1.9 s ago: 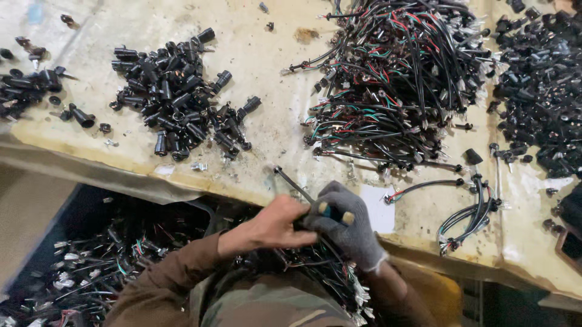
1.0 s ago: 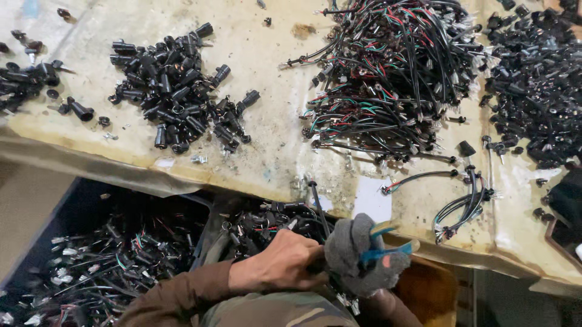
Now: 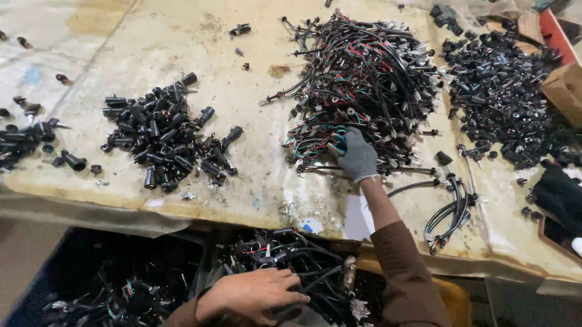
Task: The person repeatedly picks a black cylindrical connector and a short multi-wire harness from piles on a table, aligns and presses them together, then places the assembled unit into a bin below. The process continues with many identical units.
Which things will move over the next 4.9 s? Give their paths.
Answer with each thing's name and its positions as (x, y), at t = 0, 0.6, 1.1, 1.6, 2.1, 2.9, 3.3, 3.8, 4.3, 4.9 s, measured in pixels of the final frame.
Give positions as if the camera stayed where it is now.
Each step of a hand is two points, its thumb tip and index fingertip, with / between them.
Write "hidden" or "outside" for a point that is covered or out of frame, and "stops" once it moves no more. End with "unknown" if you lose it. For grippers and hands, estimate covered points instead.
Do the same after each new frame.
blue-handled pliers: (336, 145) (352, 175) (354, 171) (352, 172) (357, 170) (352, 172) (349, 171) (363, 172) (330, 201) (405, 171)
bunch of wire harnesses: (355, 159) (367, 178) (364, 176) (360, 175) (366, 174) (365, 177) (363, 176) (364, 173) (364, 180) (364, 180)
left hand: (277, 322)/(309, 299) (306, 299)/(324, 272) (198, 156)/(159, 128) (185, 111)/(158, 97) (211, 99)/(202, 88) (218, 182)/(190, 152) (227, 180)/(201, 159) (222, 162)/(201, 153) (298, 129)/(306, 108) (279, 128)/(282, 122)
right hand: (329, 147)/(344, 140) (343, 178)/(359, 168) (345, 171)/(357, 163) (343, 172)/(353, 163) (349, 171)/(358, 161) (344, 173)/(353, 164) (341, 171)/(353, 162) (349, 167)/(364, 163) (324, 204)/(330, 189) (391, 169)/(387, 169)

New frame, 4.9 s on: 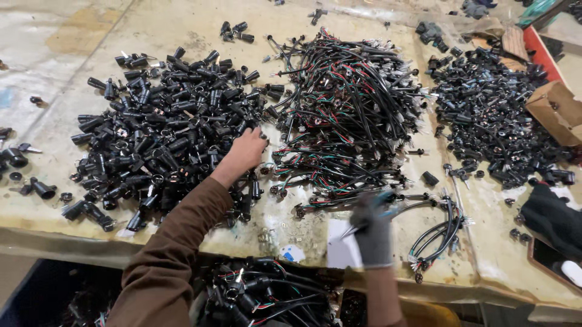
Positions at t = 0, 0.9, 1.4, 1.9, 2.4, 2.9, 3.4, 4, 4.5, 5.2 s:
blue-handled pliers: (382, 202) (310, 235) (317, 226) (288, 240) (286, 239) (311, 262) (283, 301) (279, 326) (333, 319) (310, 216)
black cylindrical connector: (261, 136) (245, 255) (245, 279) (248, 278) (260, 282) (254, 289) (260, 298) outside outside hidden
short multi-wire harness: hidden hidden hidden hidden hidden hidden (295, 271) (309, 275) (313, 284) hidden
left hand: (259, 152)/(262, 146) (233, 241)/(256, 243) (244, 277)/(251, 269) (252, 286)/(264, 268) (265, 293)/(272, 278) (269, 297)/(274, 282) (268, 314)/(266, 296) outside outside outside
right hand: (368, 200)/(363, 200) (295, 239)/(306, 228) (302, 228)/(309, 220) (285, 248)/(289, 233) (293, 251)/(288, 230) (293, 259)/(294, 254) (263, 289)/(269, 283) outside/(267, 320) outside (311, 214)/(320, 207)

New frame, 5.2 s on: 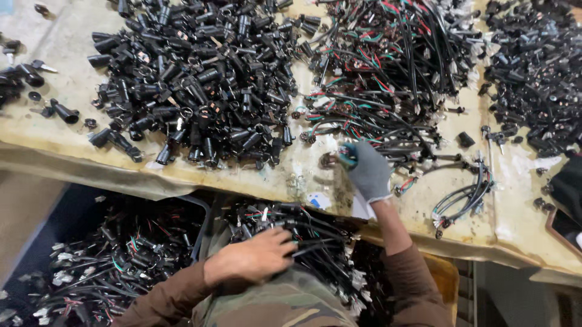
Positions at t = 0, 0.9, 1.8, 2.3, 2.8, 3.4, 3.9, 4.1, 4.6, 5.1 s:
blue-handled pliers: (346, 155) (315, 184) (351, 228) (349, 238) (339, 239) (398, 251) (389, 238) (393, 263) (321, 166) (323, 183)
black cylindrical connector: hidden (271, 119) (312, 220) (305, 228) (313, 239) (322, 270) (320, 272) (318, 273) hidden hidden
short multi-wire harness: hidden hidden hidden (321, 188) (323, 190) (331, 216) (347, 222) (348, 229) (313, 250) hidden
left hand: (273, 273)/(295, 262) (280, 121)/(270, 110) (319, 233)/(322, 217) (317, 240)/(311, 226) (318, 257)/(311, 240) (325, 281)/(319, 264) (326, 287)/(323, 271) (328, 287)/(329, 268) (285, 281)/(293, 264) (289, 250)/(285, 244)
right hand: (347, 153)/(358, 148) (324, 189)/(319, 171) (328, 223)/(339, 211) (321, 231)/(326, 220) (324, 250)/(325, 232) (409, 275)/(377, 267) (391, 243)/(372, 258) (380, 265)/(361, 271) (316, 165)/(321, 156) (317, 185)/(324, 178)

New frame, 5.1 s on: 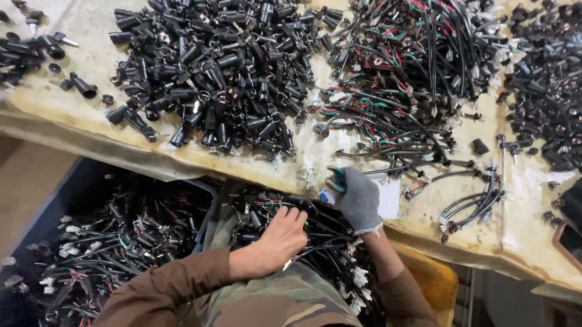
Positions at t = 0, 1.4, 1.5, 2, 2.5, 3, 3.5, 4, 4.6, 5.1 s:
blue-handled pliers: (336, 179) (344, 236) (349, 221) (404, 250) (372, 159) (342, 182) (342, 175) (428, 248) (378, 229) (404, 257)
black cylindrical connector: hidden (316, 238) (312, 226) (323, 265) hidden hidden hidden hidden hidden hidden
short multi-wire harness: (380, 172) (308, 181) (314, 181) (332, 206) (315, 279) hidden hidden hidden hidden hidden
black cylindrical connector: hidden hidden hidden hidden hidden (291, 123) (310, 154) (327, 201) (325, 224) (332, 253)
short multi-wire harness: hidden (377, 157) (377, 157) (377, 157) (365, 155) (384, 161) (389, 160) (414, 161) (354, 179) (376, 197)
left hand: (297, 244)/(294, 238) (322, 251)/(323, 237) (322, 245)/(318, 230) (331, 280)/(333, 259) (294, 285)/(299, 275) (285, 149)/(303, 131) (309, 163)/(313, 148) (326, 217)/(331, 207) (330, 241)/(325, 229) (346, 269)/(344, 254)
right hand: (330, 181)/(338, 174) (330, 235)/(328, 222) (322, 227)/(326, 215) (399, 267)/(374, 263) (359, 165)/(367, 158) (338, 183)/(346, 174) (339, 182)/(345, 172) (366, 208)/(382, 203) (359, 219)/(355, 218) (395, 262)/(372, 260)

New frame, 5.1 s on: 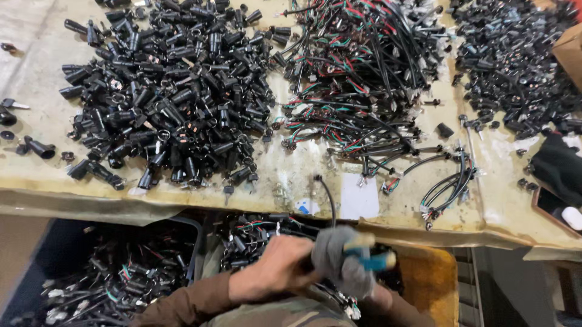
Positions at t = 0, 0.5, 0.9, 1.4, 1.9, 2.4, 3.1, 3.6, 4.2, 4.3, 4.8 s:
blue-handled pliers: (368, 254) (333, 149) (348, 165) (300, 191) (308, 194) (324, 205) (290, 186) (316, 207) (309, 207) (311, 209) (313, 225)
black cylindrical connector: hidden hidden hidden (252, 166) (274, 205) (271, 206) (264, 202) (274, 208) (278, 211) (278, 213) (279, 220)
short multi-wire harness: hidden hidden hidden (348, 183) (350, 181) (348, 169) (322, 157) (308, 169) stops
left hand: (322, 277)/(319, 262) (270, 291)/(296, 262) (242, 190)/(237, 173) (254, 174)/(254, 158) (270, 206)/(278, 207) (266, 205)/(274, 203) (272, 207)/(275, 189) (279, 218)/(284, 189) (269, 219)/(283, 196) (270, 219)/(285, 197) (267, 218)/(279, 203)
right hand: (359, 262)/(341, 264) (336, 153)/(338, 140) (329, 165)/(343, 156) (298, 198)/(299, 181) (306, 197)/(309, 187) (313, 190)/(316, 188) (277, 191)/(288, 175) (288, 208)/(293, 198) (290, 214)/(294, 202) (290, 214)/(295, 203) (292, 219)/(299, 213)

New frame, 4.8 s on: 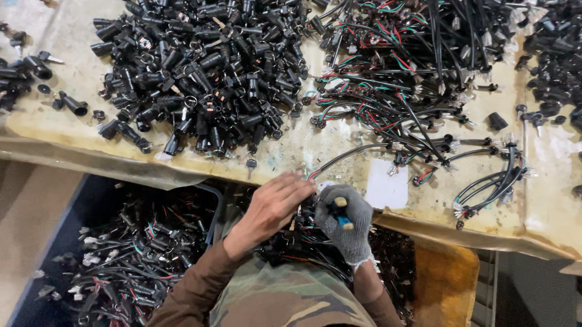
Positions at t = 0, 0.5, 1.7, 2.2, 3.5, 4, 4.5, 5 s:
blue-handled pliers: (343, 213) (353, 224) (343, 221) (348, 195) (326, 222) (400, 240) (390, 186) (363, 105)
black cylindrical connector: (307, 203) (311, 208) (310, 212) (276, 176) (303, 227) (327, 245) (322, 221) hidden
short multi-wire harness: (347, 153) (347, 153) (347, 153) (347, 153) (310, 161) (346, 183) (351, 176) hidden
left hand: (295, 199)/(310, 186) (309, 219)/(318, 194) (301, 220)/(316, 193) (287, 181)/(280, 162) (308, 239)/(307, 224) (327, 253)/(332, 233) (329, 232)/(328, 219) (301, 250)/(319, 232)
right hand: (322, 204)/(329, 199) (326, 216)/(335, 210) (318, 219)/(324, 214) (318, 189)/(326, 185) (313, 226)/(310, 212) (377, 243)/(371, 239) (367, 180)/(366, 189) (355, 107)/(373, 99)

